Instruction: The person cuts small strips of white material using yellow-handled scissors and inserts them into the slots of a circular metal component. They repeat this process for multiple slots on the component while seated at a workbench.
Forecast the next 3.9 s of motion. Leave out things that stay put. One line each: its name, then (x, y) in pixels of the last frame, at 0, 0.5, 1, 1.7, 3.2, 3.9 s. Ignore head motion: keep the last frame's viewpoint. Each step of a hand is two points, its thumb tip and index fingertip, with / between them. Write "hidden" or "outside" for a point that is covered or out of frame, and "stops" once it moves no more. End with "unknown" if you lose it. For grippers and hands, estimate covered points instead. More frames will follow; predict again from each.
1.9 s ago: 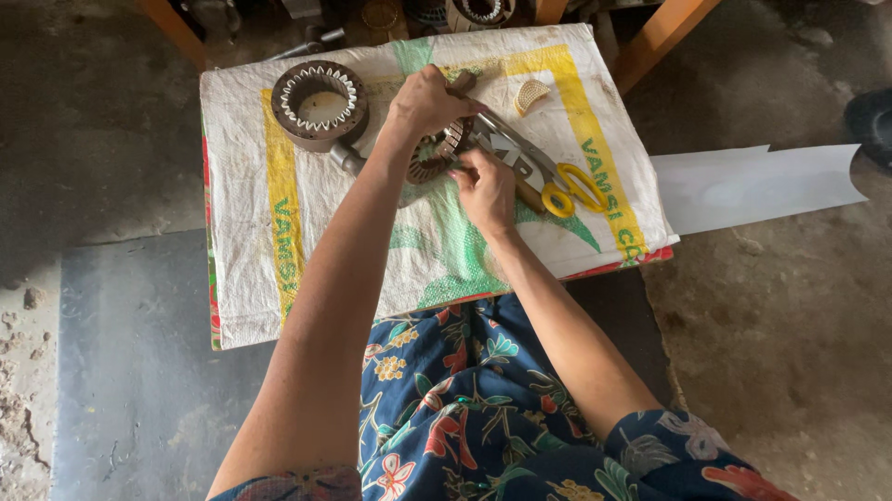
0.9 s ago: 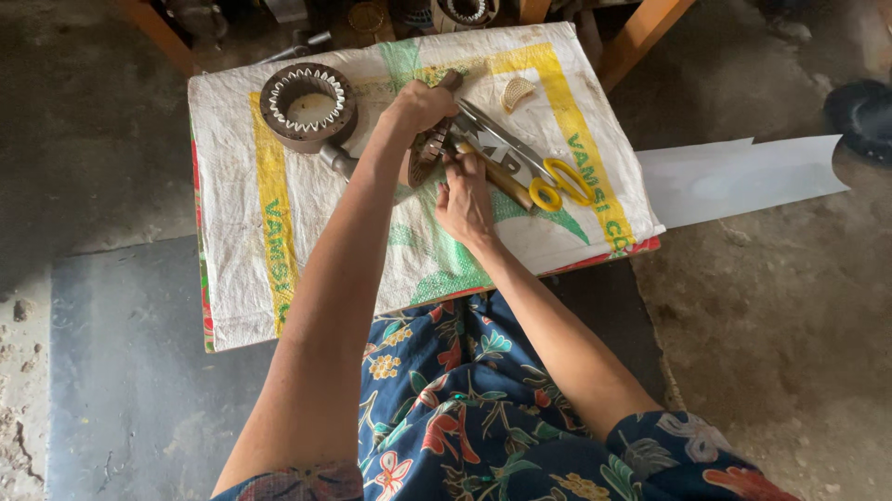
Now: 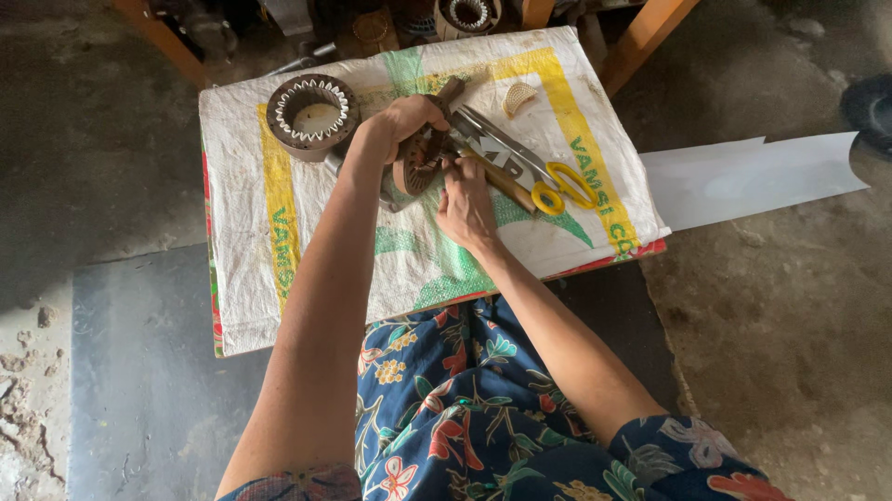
dark slotted metal stator ring: (421, 156) (424, 157) (424, 156) (422, 157) (426, 158) (452, 155)
left hand: (443, 123)/(438, 129) (448, 124)/(444, 124) (448, 125)/(444, 125) (438, 124)/(439, 125) (446, 126)/(445, 128) (493, 122)/(486, 120)
right hand: (447, 193)/(449, 159) (447, 193)/(450, 160) (449, 193)/(450, 162) (448, 197)/(447, 161) (454, 190)/(455, 156) (474, 187)/(473, 159)

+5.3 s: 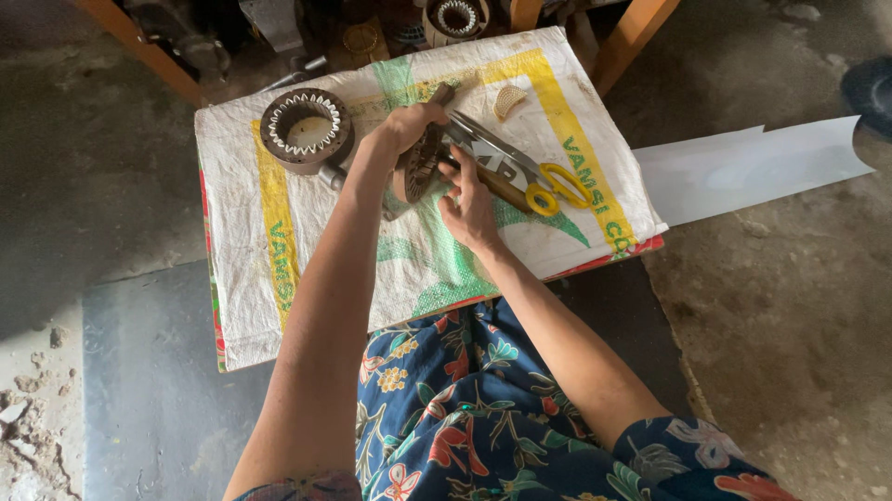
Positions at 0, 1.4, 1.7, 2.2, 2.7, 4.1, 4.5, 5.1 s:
dark slotted metal stator ring: (418, 163) (419, 162) (419, 162) (415, 165) (410, 155) (410, 142) stops
left hand: (444, 116)/(441, 128) (440, 116)/(438, 129) (440, 116)/(438, 129) (437, 90)/(408, 124) (427, 119)/(409, 121) (430, 127)/(411, 105) (427, 130)/(411, 116) (417, 169)/(383, 119)
right hand: (446, 194)/(456, 144) (445, 195)/(457, 144) (444, 195)/(457, 144) (459, 177)/(470, 148) (468, 178)/(475, 147) (465, 179)/(471, 149) (464, 176)/(470, 151) (452, 175)/(472, 138)

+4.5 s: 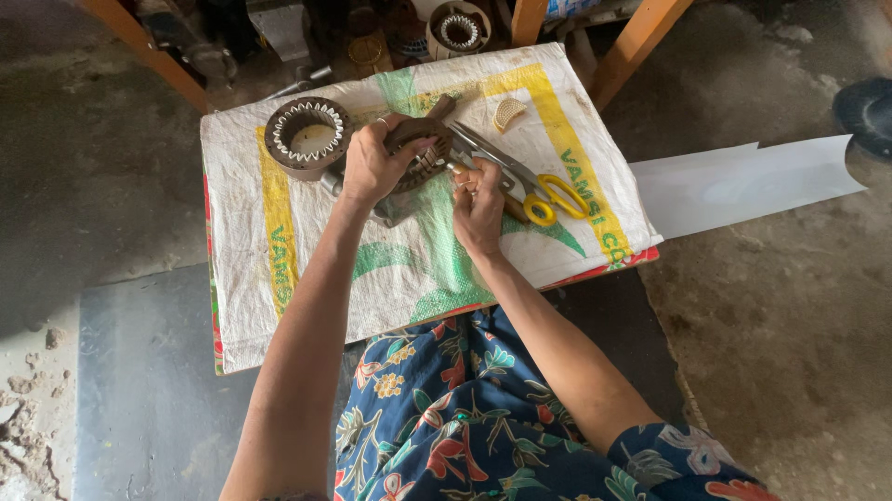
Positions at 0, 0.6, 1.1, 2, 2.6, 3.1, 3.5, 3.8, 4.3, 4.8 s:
left hand: (429, 141)/(414, 127) (419, 179)/(386, 129) (399, 170)/(369, 139) (393, 163)/(360, 144) stops
right hand: (464, 187)/(470, 162) (452, 186)/(472, 150) (432, 174)/(439, 100) (429, 168)/(439, 109) (430, 169)/(439, 99) (427, 172)/(438, 98) (426, 175)/(432, 100) (428, 173)/(435, 99) (431, 176)/(442, 101) (438, 170)/(449, 104)

